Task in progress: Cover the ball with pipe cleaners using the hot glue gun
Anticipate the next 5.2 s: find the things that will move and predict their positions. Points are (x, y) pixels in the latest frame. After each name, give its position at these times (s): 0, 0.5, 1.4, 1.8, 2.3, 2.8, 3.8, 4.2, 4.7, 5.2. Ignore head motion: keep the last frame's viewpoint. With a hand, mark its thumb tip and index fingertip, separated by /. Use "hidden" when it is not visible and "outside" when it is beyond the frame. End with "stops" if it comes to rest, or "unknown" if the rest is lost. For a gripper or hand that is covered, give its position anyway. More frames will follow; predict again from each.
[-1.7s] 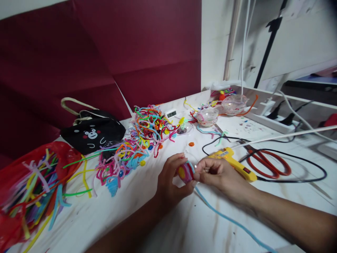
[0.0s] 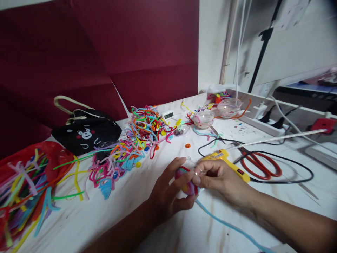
clear ball partly covered with colorful pipe cleaners: (188, 179) (193, 184) (198, 182) (197, 182) (196, 182) (195, 181) (197, 179) (198, 179) (200, 182) (201, 183)
light blue pipe cleaner: (226, 223) (244, 237) (239, 223) (231, 211) (227, 207) (222, 204) (236, 208) (248, 213) (250, 217) (246, 213)
left hand: (192, 193)/(193, 173) (195, 195)/(196, 176) (198, 190)/(205, 176) (192, 193)/(207, 178) (193, 198)/(204, 187) (194, 195)/(201, 190) (196, 194)/(204, 180) (199, 191)/(201, 172) (200, 195)/(203, 176) (198, 198)/(206, 180)
right hand: (189, 191)/(196, 182) (195, 197)/(200, 186) (213, 201)/(206, 183) (210, 201)/(207, 187) (216, 210)/(208, 189) (205, 198)/(206, 197) (206, 194)/(207, 185) (208, 185)/(201, 174) (204, 184)/(206, 182) (208, 198)/(211, 186)

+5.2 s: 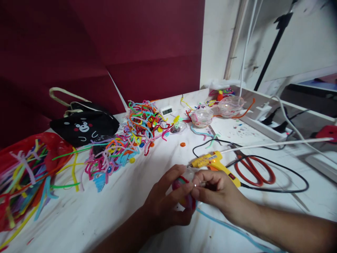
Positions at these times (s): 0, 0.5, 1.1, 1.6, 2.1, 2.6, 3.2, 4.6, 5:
clear ball partly covered with colorful pipe cleaners: (186, 188) (185, 190) (184, 189) (185, 181) (195, 157) (195, 157) (195, 160) stops
light blue pipe cleaner: (226, 224) (219, 221) (221, 223) (222, 223) (223, 206) stops
left hand: (185, 200)/(191, 186) (184, 203)/(191, 189) (181, 201)/(190, 189) (185, 186)/(187, 174) (195, 164)/(197, 146) (199, 164)/(197, 147) (197, 164)/(200, 150) (196, 167)/(199, 152) (194, 167)/(200, 152)
right hand: (188, 208)/(195, 193) (188, 210)/(196, 198) (189, 212)/(196, 199) (192, 200)/(191, 184) (199, 174)/(203, 159) (199, 163)/(201, 158) (196, 164)/(203, 163) (194, 170)/(204, 166) (195, 172)/(203, 165)

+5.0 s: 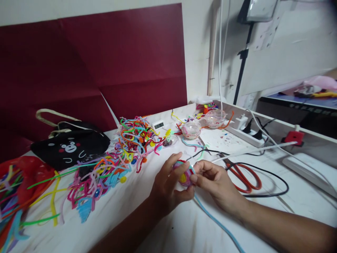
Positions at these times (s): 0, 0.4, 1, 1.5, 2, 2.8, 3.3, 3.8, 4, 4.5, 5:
clear ball partly covered with colorful pipe cleaners: (185, 174) (185, 173) (185, 173) (185, 173) (186, 173) (183, 168) (184, 169) (185, 169) (185, 169) (181, 163) (181, 163)
light blue pipe cleaner: (213, 219) (213, 216) (214, 215) (216, 217) (216, 218) (214, 219) (214, 221) (216, 222) (218, 224) (216, 217) (217, 217)
left hand: (187, 181)/(190, 165) (187, 180)/(191, 164) (187, 178)/(188, 166) (188, 179)/(189, 166) (189, 181)/(189, 166) (188, 176)/(183, 157) (191, 179)/(185, 158) (192, 182)/(188, 157) (193, 181)/(187, 156) (189, 173)/(181, 153) (192, 171)/(180, 154)
right hand: (186, 185)/(195, 178) (187, 182)/(193, 177) (188, 183)/(192, 175) (188, 183)/(194, 177) (187, 180)/(194, 177) (187, 177)/(190, 171) (186, 177)/(193, 175) (187, 174)/(194, 172) (188, 171)/(192, 170) (186, 183)/(189, 166) (187, 179)/(187, 168)

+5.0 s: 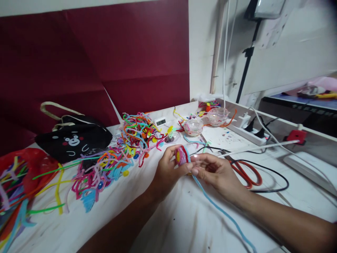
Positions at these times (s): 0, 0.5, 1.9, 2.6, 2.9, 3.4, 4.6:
light blue pipe cleaner: (218, 207) (217, 208) (220, 211) (219, 210) (221, 210) (224, 207) (225, 206)
right hand: (190, 171)/(189, 161) (187, 173)/(189, 163) (185, 176)/(193, 173) (185, 176)/(194, 172) (186, 176)/(196, 171) (192, 174)/(200, 167) (195, 180)/(204, 170)

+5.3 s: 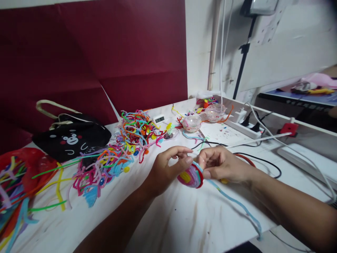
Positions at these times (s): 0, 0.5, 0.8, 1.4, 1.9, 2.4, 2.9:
clear ball partly covered with colorful pipe cleaners: (190, 170) (189, 173) (184, 171) (175, 158) (174, 156) (181, 157) (186, 164)
light blue pipe cleaner: (231, 198) (236, 201) (235, 202) (212, 180) (201, 173) (201, 169) (178, 160)
left hand: (192, 157)/(192, 154) (203, 166)/(191, 159) (198, 164)/(187, 150) (183, 152)/(170, 138) (175, 144)/(163, 136) (178, 145)/(171, 139) (192, 164)/(185, 150)
right hand: (200, 182)/(202, 172) (198, 186)/(199, 172) (192, 182)/(194, 169) (183, 173)/(186, 158) (182, 170)/(185, 153) (189, 161)/(187, 150) (191, 173)/(189, 155)

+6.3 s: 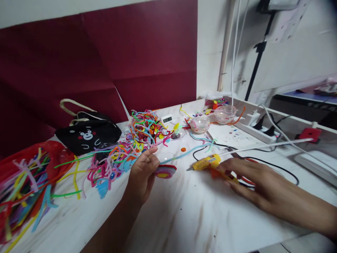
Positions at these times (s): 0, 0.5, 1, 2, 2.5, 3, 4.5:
clear ball partly covered with colorful pipe cleaners: (165, 163) (165, 163) (162, 161) (163, 164) (165, 166) (168, 169) (170, 171)
light blue pipe cleaner: (186, 153) (186, 152) (184, 149) (178, 154) (186, 153) (187, 158) (192, 163)
yellow hot glue gun: (212, 164) (213, 166) (213, 166) (217, 154) (209, 170) (210, 173) (210, 179)
left hand: (159, 158)/(155, 151) (163, 159)/(157, 150) (159, 157)/(155, 149) (164, 159)/(158, 151) (166, 160)/(161, 153) (170, 163)/(164, 154) (174, 166)/(169, 157)
right hand: (230, 183)/(217, 176) (218, 172)/(223, 172) (219, 174)/(226, 175) (217, 168)/(216, 163) (203, 185)/(202, 171) (206, 181)/(203, 173) (209, 187)/(205, 176)

